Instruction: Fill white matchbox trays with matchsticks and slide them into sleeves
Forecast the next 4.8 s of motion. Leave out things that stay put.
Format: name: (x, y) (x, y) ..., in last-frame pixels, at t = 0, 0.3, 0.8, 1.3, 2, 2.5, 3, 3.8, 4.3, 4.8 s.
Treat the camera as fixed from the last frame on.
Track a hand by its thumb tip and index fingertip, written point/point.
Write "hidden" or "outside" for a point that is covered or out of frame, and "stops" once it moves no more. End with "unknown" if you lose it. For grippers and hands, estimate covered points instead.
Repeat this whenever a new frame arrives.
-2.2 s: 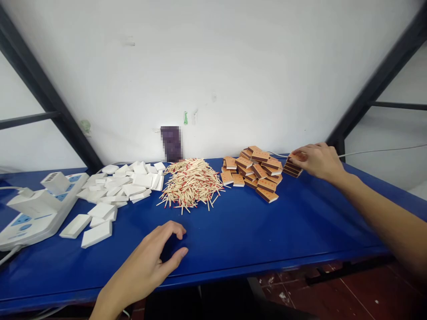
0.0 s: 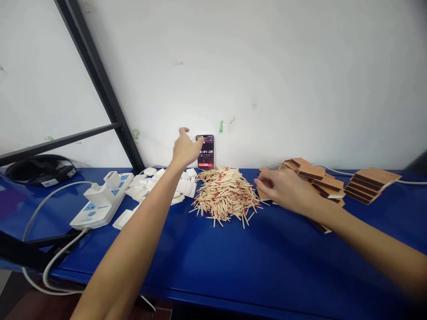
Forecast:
orange matchbox sleeve: hidden hidden hidden hidden (284, 201) (281, 227) hidden hidden hidden (282, 223)
white matchbox tray: hidden hidden hidden hidden hidden (214, 190) (240, 254) (246, 266) stops
left hand: (199, 140)/(186, 133) (209, 153)/(199, 151) (215, 153)/(195, 146) (213, 153)/(192, 147) (187, 196)/(194, 182) (212, 201)/(216, 177) (240, 277)/(247, 235) (246, 282)/(238, 274) (208, 204)/(215, 205) (216, 219)/(221, 219)
right hand: (257, 180)/(262, 190) (267, 199)/(254, 193) (268, 198)/(258, 193) (268, 197)/(260, 196) (276, 228)/(268, 230) (271, 210)/(270, 212) (244, 221)/(252, 220) (248, 229)/(250, 235) (246, 235)/(252, 241) (244, 235)/(248, 240)

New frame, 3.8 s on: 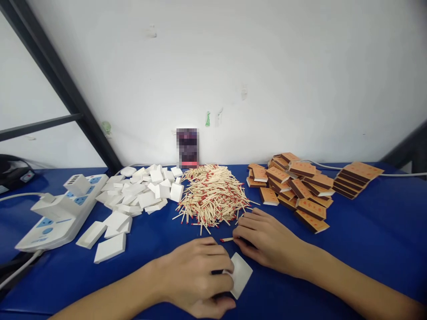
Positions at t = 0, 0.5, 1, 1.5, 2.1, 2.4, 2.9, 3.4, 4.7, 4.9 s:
small bunch of red-tipped matchsticks: (228, 239) (228, 246) (226, 246) (222, 247) (222, 246) (223, 246) (221, 246) (222, 244) (223, 254) (224, 253)
left hand: (236, 304)/(226, 293) (192, 213)/(200, 213) (202, 228)/(208, 226) (212, 229)/(211, 230) (199, 227)/(181, 240) (197, 228)/(181, 239) (200, 235)/(197, 238) (203, 240)/(203, 245) (211, 238)/(209, 237) (211, 240)/(215, 243)
right hand: (237, 237)/(239, 242) (235, 244)/(241, 249) (232, 244)/(238, 249) (227, 245)/(232, 246) (226, 240)/(229, 244) (229, 245)/(232, 248) (226, 246)/(232, 249) (232, 244)/(233, 248) (234, 252)/(234, 257) (233, 251)/(236, 258)

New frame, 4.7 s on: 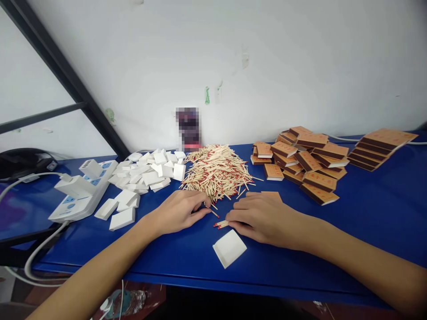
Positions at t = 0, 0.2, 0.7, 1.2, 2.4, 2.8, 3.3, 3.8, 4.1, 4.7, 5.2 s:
left hand: (210, 210)/(209, 210) (210, 211)/(215, 215) (216, 211)/(216, 214) (201, 212)/(197, 219) (195, 198)/(200, 199) (196, 197)/(204, 195) (198, 198)/(204, 199) (200, 196)/(205, 196) (201, 191)/(203, 190) (221, 202)/(217, 203) (221, 205)/(216, 208)
right hand: (232, 221)/(233, 227) (231, 221)/(235, 227) (226, 222)/(228, 225) (230, 221)/(225, 224) (229, 223)/(229, 228) (231, 224)/(234, 232) (227, 222)/(228, 229) (226, 226)/(226, 226) (225, 227)/(225, 232) (219, 208)/(219, 206) (220, 206)/(216, 212)

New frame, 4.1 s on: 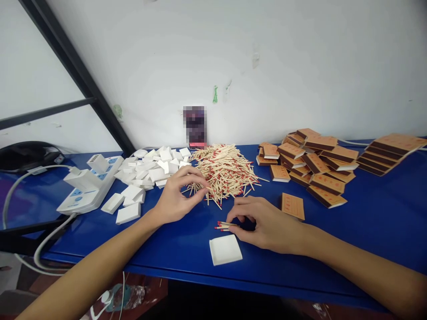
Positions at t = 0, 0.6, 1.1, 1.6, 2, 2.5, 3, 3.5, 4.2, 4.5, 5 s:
left hand: (208, 189)/(210, 188) (227, 200)/(223, 201) (228, 203)/(222, 205) (204, 195)/(207, 195) (204, 200)/(210, 199) (209, 200)/(205, 202) (208, 199)/(211, 200) (210, 200)/(209, 203) (214, 203)/(220, 202) (212, 198)/(218, 199) (214, 199)/(215, 200)
right hand: (230, 225)/(230, 230) (225, 206)/(224, 205) (227, 204)/(222, 210) (239, 214)/(240, 222) (237, 214)/(237, 220) (233, 214)/(226, 213) (221, 202)/(225, 208) (235, 204)/(234, 208) (230, 204)/(226, 205) (230, 203)/(227, 205) (232, 206)/(230, 209)

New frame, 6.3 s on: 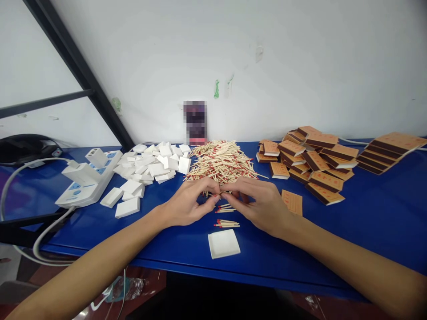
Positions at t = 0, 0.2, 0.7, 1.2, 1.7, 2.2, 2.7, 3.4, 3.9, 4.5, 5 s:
small bunch of red-tipped matchsticks: (228, 223) (228, 223) (228, 223) (228, 223) (226, 220) (225, 218) (224, 215) (224, 212) stops
left hand: (217, 197)/(219, 195) (218, 199)/(216, 197) (203, 195)/(189, 207) (209, 212)/(204, 207) (205, 204)/(205, 207) (212, 213)/(210, 209) (210, 218)/(213, 213) (218, 217)/(214, 215) (218, 214)/(214, 211) (217, 211)/(214, 211) (217, 210)/(212, 210)
right hand: (225, 193)/(221, 195) (228, 196)/(227, 201) (231, 207)/(228, 207) (228, 209)/(228, 212) (227, 218)/(228, 219) (227, 220)/(229, 219) (225, 216)/(229, 217) (224, 214)/(223, 215) (224, 212)/(220, 217) (227, 210)/(221, 215) (225, 210)/(222, 213)

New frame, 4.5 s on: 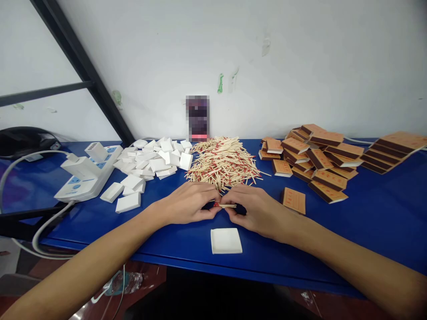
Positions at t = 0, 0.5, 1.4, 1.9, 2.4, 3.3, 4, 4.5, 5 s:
white matchbox tray: (226, 241) (226, 241) (226, 241) (226, 241) (228, 229) stops
small bunch of red-tipped matchsticks: (225, 205) (226, 206) (227, 208) (230, 206) (229, 229) (226, 230) stops
left hand: (219, 207)/(216, 207) (219, 206)/(214, 206) (219, 210)/(217, 207) (223, 266)/(210, 230) (225, 248)/(212, 223) (226, 247)/(213, 221) (214, 202)/(206, 201) (207, 198)/(208, 193) (208, 195)/(206, 194)
right hand: (230, 206)/(223, 211) (228, 207)/(224, 210) (231, 210)/(226, 211) (237, 208)/(231, 209) (236, 229)/(232, 231) (230, 228)/(229, 239) (236, 203)/(234, 211) (221, 197)/(222, 197) (224, 196)/(224, 199)

